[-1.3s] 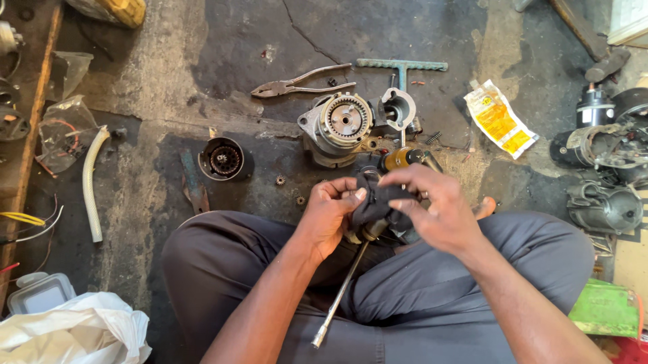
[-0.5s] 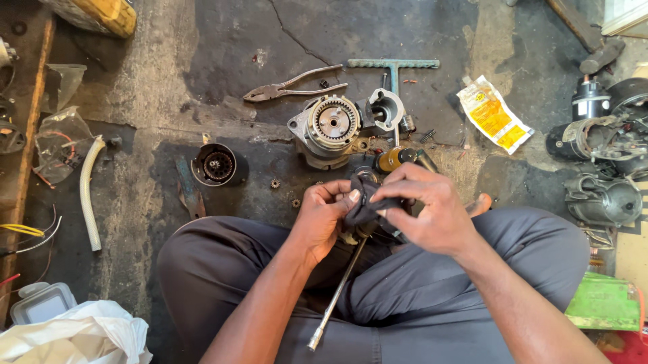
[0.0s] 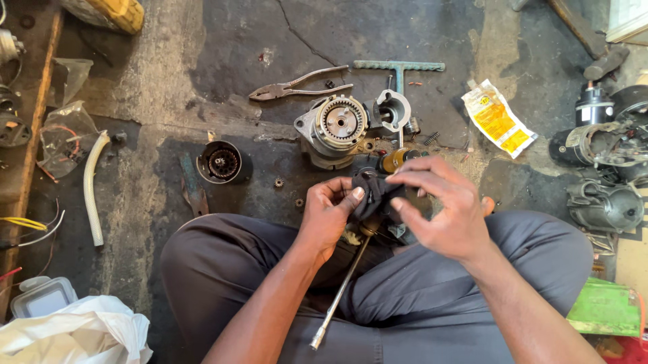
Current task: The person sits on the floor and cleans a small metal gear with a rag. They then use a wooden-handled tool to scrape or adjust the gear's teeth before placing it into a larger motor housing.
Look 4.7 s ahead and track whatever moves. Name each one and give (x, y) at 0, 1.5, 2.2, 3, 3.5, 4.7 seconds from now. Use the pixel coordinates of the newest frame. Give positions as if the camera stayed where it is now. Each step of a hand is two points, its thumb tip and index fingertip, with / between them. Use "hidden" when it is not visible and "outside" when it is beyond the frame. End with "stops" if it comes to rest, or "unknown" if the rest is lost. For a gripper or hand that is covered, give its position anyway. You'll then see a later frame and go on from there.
dark cloth rag: (377, 200) (368, 224) (376, 218) (346, 198) stops
small dark metal piece: (390, 192) (375, 209) (394, 160) (361, 134) (353, 137) (363, 141)
left hand: (362, 192)/(364, 187) (367, 210)/(361, 193) (362, 212)/(358, 201) (353, 132)/(345, 68) (340, 143)/(341, 69) (313, 139)/(340, 77)
right hand: (398, 202)/(394, 179) (378, 219)/(378, 199) (392, 169)/(397, 151) (359, 142)/(368, 125) (355, 145)/(368, 129) (364, 152)/(375, 135)

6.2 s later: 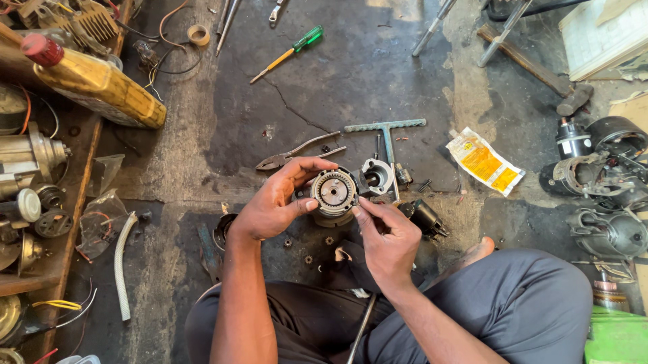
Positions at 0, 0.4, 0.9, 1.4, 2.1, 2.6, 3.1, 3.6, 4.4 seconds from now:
dark cloth rag: (351, 265) (351, 265) (351, 265) (351, 265) (351, 265) (367, 270) (498, 269) (423, 284) (407, 287)
crumpled greasy wrap with wooden-handled tool: hidden hidden hidden hidden hidden hidden (355, 292) (370, 263) (364, 274)
left hand: (322, 207)/(328, 165) (324, 210)/(332, 172) (344, 216)/(331, 170) (354, 201)/(331, 152) (353, 206)/(319, 145) (296, 179)/(288, 145) (292, 185)/(281, 156) (373, 302)/(379, 271) (375, 308)/(379, 285)
right hand: (357, 210)/(362, 198) (352, 217)/(357, 200) (342, 251)/(351, 206) (364, 197)/(368, 165) (361, 198)/(374, 161) (365, 276)/(356, 264) (540, 251)/(551, 258) (404, 276)/(424, 269) (379, 246)/(375, 229)

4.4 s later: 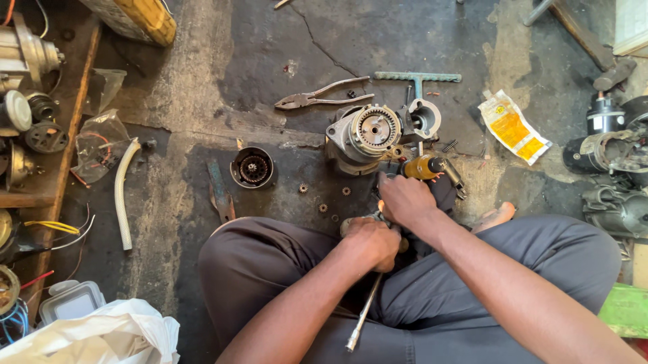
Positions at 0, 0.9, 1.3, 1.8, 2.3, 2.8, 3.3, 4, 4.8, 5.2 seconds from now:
dark cloth rag: (425, 227) (425, 227) (425, 227) (425, 227) (420, 221) (371, 285) (380, 274) (381, 279) (384, 274) (389, 271)
small dark metal piece: hidden hidden hidden (422, 185) (459, 231) (392, 270) hidden hidden hidden (390, 259)
crumpled greasy wrap with wooden-handled tool: (375, 224) (381, 222) (382, 222) (376, 234) (386, 227) (399, 218) stops
left hand: (384, 256)/(388, 237) (384, 256)/(389, 233) (382, 253)/(388, 233) (420, 222)/(405, 209) (389, 209)/(391, 212) (349, 282)/(348, 250) (364, 272)/(366, 259) (371, 261)/(369, 252) (380, 265)/(381, 250) (385, 262)/(386, 247)
right hand: (391, 199)/(388, 182) (406, 198)/(402, 176) (399, 196)/(396, 192) (422, 190)/(425, 178) (461, 243)/(462, 225) (400, 284)/(402, 261) (402, 275)/(400, 234) (411, 259)/(401, 247) (401, 266)/(398, 252) (413, 255)/(410, 236)

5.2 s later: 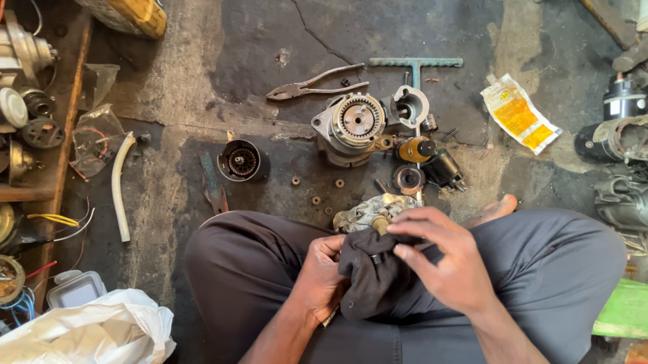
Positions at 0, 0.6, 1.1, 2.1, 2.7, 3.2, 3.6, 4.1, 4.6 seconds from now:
dark cloth rag: (373, 273) (384, 272) (360, 191) (360, 191) (360, 191) (360, 191) (367, 190) (587, 190) hidden
small dark metal piece: (377, 259) (406, 234) (380, 87) (365, 93) (370, 93) hidden hidden hidden hidden
crumpled greasy wrap with wooden-handled tool: (376, 213) (376, 213) (376, 213) (376, 213) (376, 213) (376, 213) (376, 213) (376, 213) (407, 214)
left hand: (371, 262)/(374, 247) (364, 267)/(375, 262) (336, 192)/(335, 165) (370, 156)/(360, 85) (367, 157)/(359, 89) (365, 158)/(370, 88) (370, 166)/(359, 68) (385, 187)/(382, 152) (385, 235)/(390, 225)
right hand: (400, 256)/(396, 236) (412, 239)/(412, 227) (385, 92)/(385, 79) (373, 95)/(373, 93) (386, 96)/(374, 93) (427, 121)/(427, 111) (370, 193)/(363, 183) (622, 171)/(622, 177) (498, 188)/(497, 182)

